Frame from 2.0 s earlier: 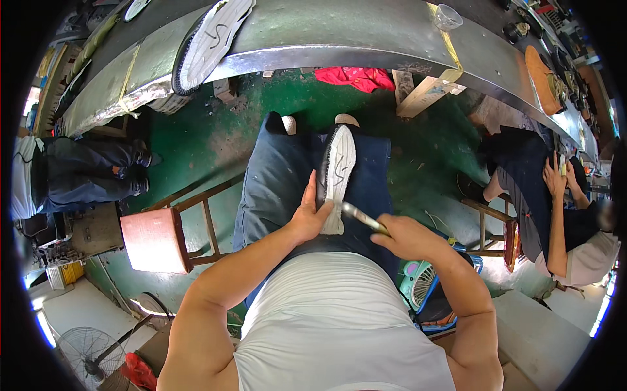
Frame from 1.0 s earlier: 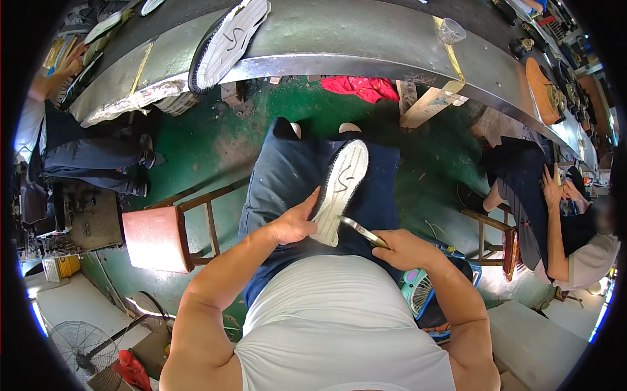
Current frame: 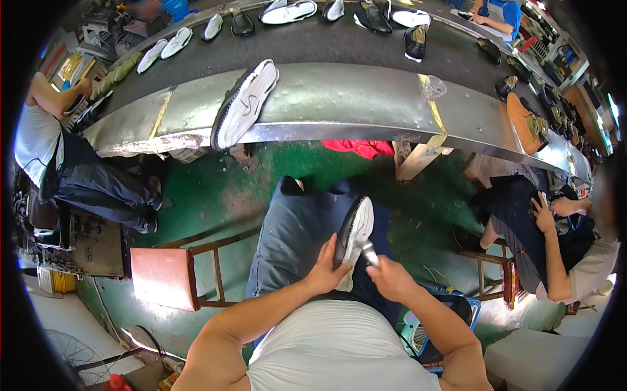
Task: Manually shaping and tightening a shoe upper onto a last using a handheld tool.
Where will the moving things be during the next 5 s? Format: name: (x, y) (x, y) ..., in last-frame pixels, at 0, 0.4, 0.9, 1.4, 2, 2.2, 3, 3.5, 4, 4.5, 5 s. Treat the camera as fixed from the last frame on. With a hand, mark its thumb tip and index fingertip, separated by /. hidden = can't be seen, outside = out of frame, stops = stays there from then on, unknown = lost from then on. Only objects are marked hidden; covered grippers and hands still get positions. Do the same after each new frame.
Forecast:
metal lasting pliers: (370, 255) (378, 252) (378, 244) (372, 203) (366, 218) (364, 223) (348, 206) (350, 224) (366, 234) (331, 229) (333, 222)
black shoe on last, white underside: (353, 239) (333, 190) (344, 25) (328, 23) stops
black shoe on last, white underside: (244, 104) (244, 104) (244, 104) (244, 104) (244, 104) (244, 104) (244, 104) (232, 123) (299, 228) (312, 240) (311, 239)
black shoe on last, white underside: (289, 12) (289, 12) (289, 12) (300, 10) (298, 20) (298, 28) (205, 92) stops
black shoe on last, white underside: (275, 5) (275, 5) (275, 5) (275, 5) (281, 8) (279, 14) (190, 70) (182, 84) stops
left hand: (344, 264)/(328, 235) (316, 216)/(315, 191) (338, 46)/(342, 24) (287, 14)/(271, 8) (293, 20)/(278, 22) (292, 29)/(275, 33) (182, 96)/(175, 98) (255, 81)/(238, 74) (289, 202)/(279, 168) (301, 208)/(303, 188) (302, 205)/(303, 189)
right hand: (367, 274)/(374, 271) (378, 264)/(379, 271) (381, 252)/(374, 260) (377, 206)/(371, 219) (368, 206)/(369, 222) (369, 213)/(362, 221) (351, 209)/(345, 220) (352, 229)/(347, 241) (361, 257)/(361, 251) (333, 249)/(329, 244) (334, 239)/(332, 240)

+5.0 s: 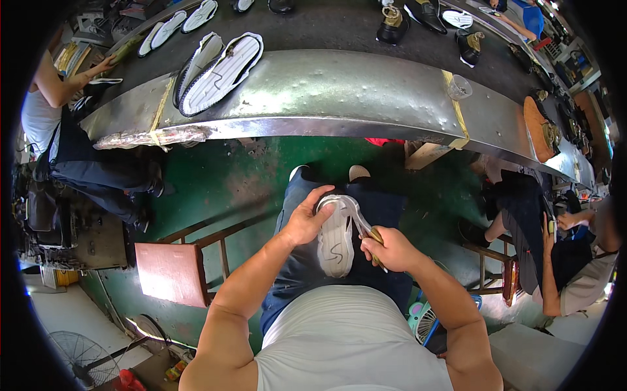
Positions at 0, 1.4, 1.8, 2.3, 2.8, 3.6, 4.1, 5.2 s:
metal lasting pliers: (364, 226) (388, 232) (384, 211) (389, 224) (362, 256) (370, 244) (378, 224) (372, 234)
black shoe on last, white underside: (336, 238) (342, 232) (353, 235) (357, 233) (358, 231) (355, 225) (353, 228) (360, 230)
left hand: (334, 207)/(333, 189) (342, 199)/(338, 191) (344, 215)/(351, 211) (344, 255)/(339, 226) (352, 263)/(340, 229) (328, 219)/(334, 221) (348, 230)/(348, 206) (351, 257)/(338, 220)
right hand: (365, 244)/(362, 243) (388, 244)/(376, 246) (362, 237)/(377, 223) (387, 249)/(389, 239) (376, 268)/(375, 259) (379, 260)/(379, 247) (384, 244)/(387, 245) (379, 247)/(381, 250)

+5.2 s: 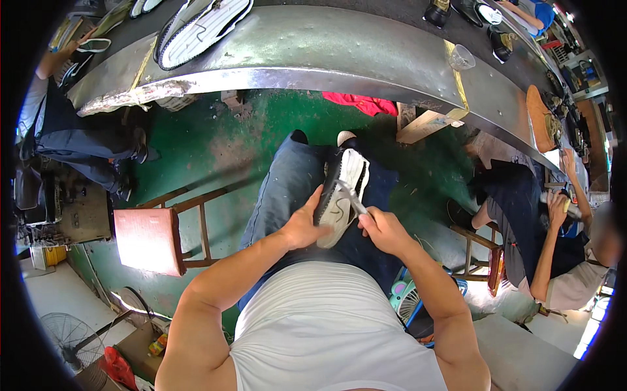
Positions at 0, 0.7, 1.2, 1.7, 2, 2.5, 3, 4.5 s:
metal lasting pliers: (355, 202) (377, 208) (357, 208) (358, 211) (352, 200) (359, 219) (362, 189) (357, 249)
black shoe on last, white underside: (342, 197) (325, 203) (332, 208) (335, 209) (332, 211) (334, 210) (337, 208) (345, 207)
left hand: (331, 225)/(319, 185) (335, 143)/(340, 160) (320, 179)/(326, 184) (322, 181)/(328, 185) (319, 186)/(324, 184) (346, 193)/(337, 182) (350, 197)/(334, 181) (330, 234)/(320, 195)
right hand: (362, 216)/(363, 221) (378, 232)/(377, 221) (371, 229)/(375, 219) (367, 234)/(364, 232) (366, 214)/(374, 214) (365, 231)/(354, 237) (373, 197)/(374, 204) (375, 259)/(379, 256)

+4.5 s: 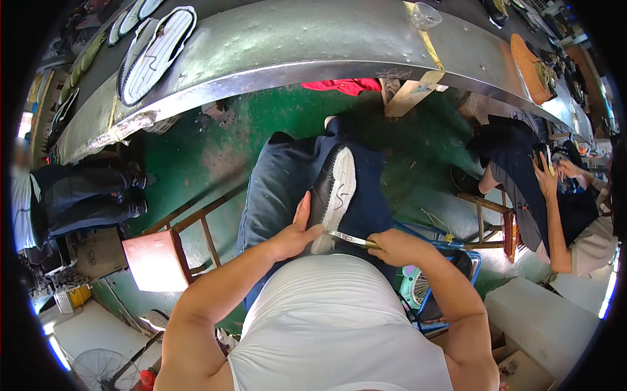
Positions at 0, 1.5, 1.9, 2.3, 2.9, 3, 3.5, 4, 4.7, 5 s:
metal lasting pliers: (352, 239) (365, 188) (362, 189) (367, 117) (359, 137) (357, 144) (343, 129) (321, 198) (331, 184) (344, 182)
black shoe on last, white underside: (333, 197) outside stops
black shoe on last, white underside: (159, 56) (164, 49) (164, 61) (349, 189) (342, 210) (340, 212) (323, 206) (283, 207) (312, 201) (313, 195)
left hand: (321, 229)/(305, 191) (176, 41)/(161, 34) (172, 68)/(149, 61) (330, 236)/(311, 182) (307, 202)/(312, 192) (304, 210)/(306, 200) (276, 200)/(259, 149) (275, 174)/(276, 144) (307, 161)/(311, 142) (309, 150)/(312, 137)
right hand: (372, 247)/(376, 243) (371, 199)/(364, 211) (363, 202)/(359, 208) (368, 138)/(360, 144) (353, 179)/(353, 161) (353, 193)/(351, 169) (336, 164)/(342, 163) (324, 227)/(324, 220) (342, 207)/(349, 197) (353, 208)/(359, 208)

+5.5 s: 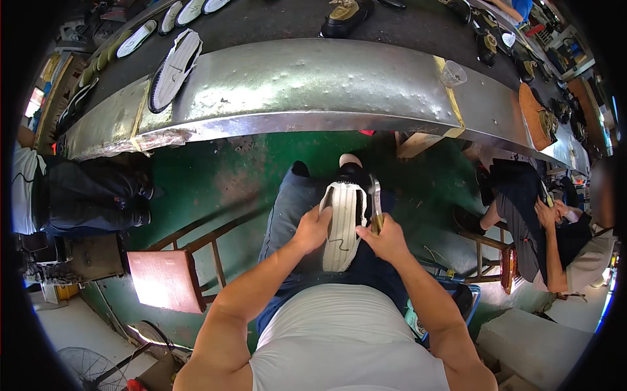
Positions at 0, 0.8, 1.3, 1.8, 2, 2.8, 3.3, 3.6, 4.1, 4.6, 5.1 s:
metal lasting pliers: (376, 205) (366, 251) (357, 253) (373, 231) (379, 212) (393, 233) (394, 235) (370, 243) (362, 235) (377, 230) (356, 238)
black shoe on last, white underside: (343, 225) (360, 227) (352, 222) (357, 224) (351, 223) (354, 216) (346, 235) (348, 231) (349, 231) (356, 232) (343, 233)
left hand: (333, 212)/(330, 205) (344, 259)/(332, 220) (322, 221)/(324, 215) (344, 234)/(346, 209) (342, 232)/(347, 209) (330, 244)/(325, 203) (359, 220)/(352, 197) (337, 229)/(331, 220) (334, 224)/(329, 231) (349, 228)/(342, 230) (324, 215)/(338, 215)
right hand: (358, 228)/(374, 223) (386, 265)/(382, 243) (371, 270)/(372, 254) (385, 241)/(389, 234) (384, 229)/(390, 221) (385, 258)/(385, 252) (393, 257)/(391, 250) (383, 264)/(381, 242) (374, 250)/(373, 237) (392, 251)/(400, 246) (360, 253)/(367, 252)

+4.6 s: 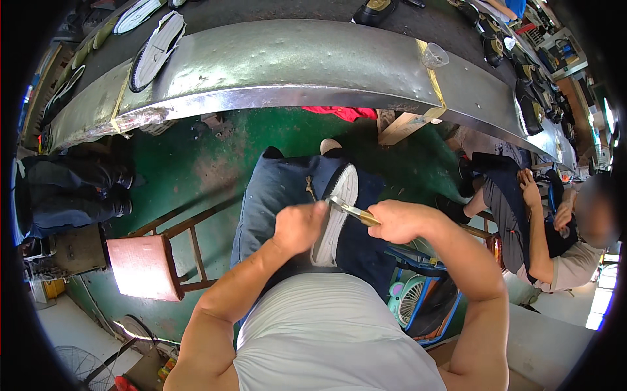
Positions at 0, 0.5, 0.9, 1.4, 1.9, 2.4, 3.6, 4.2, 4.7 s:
metal lasting pliers: (355, 211) (333, 220) (334, 224) (353, 186) (359, 226) (330, 238) (364, 242) (369, 235) (370, 198)
black shoe on last, white underside: (333, 214) (320, 216) (323, 216) (326, 215) (321, 216) (322, 219) (325, 213) (321, 222) (321, 224)
left hand: (326, 209)/(319, 212) (300, 197)/(316, 198) (316, 199)/(319, 192) (330, 199)/(323, 194) (328, 206)/(324, 198) (329, 204)/(322, 197) (326, 236)/(302, 203) (331, 215)/(326, 195) (335, 211)/(331, 197)
right hand: (371, 233)/(379, 228) (338, 236)/(345, 235) (330, 241)/(330, 247) (359, 204)/(360, 213) (367, 241)/(372, 243) (358, 248)/(356, 235) (371, 264)/(373, 270) (371, 255)/(370, 252) (363, 217)/(360, 217)

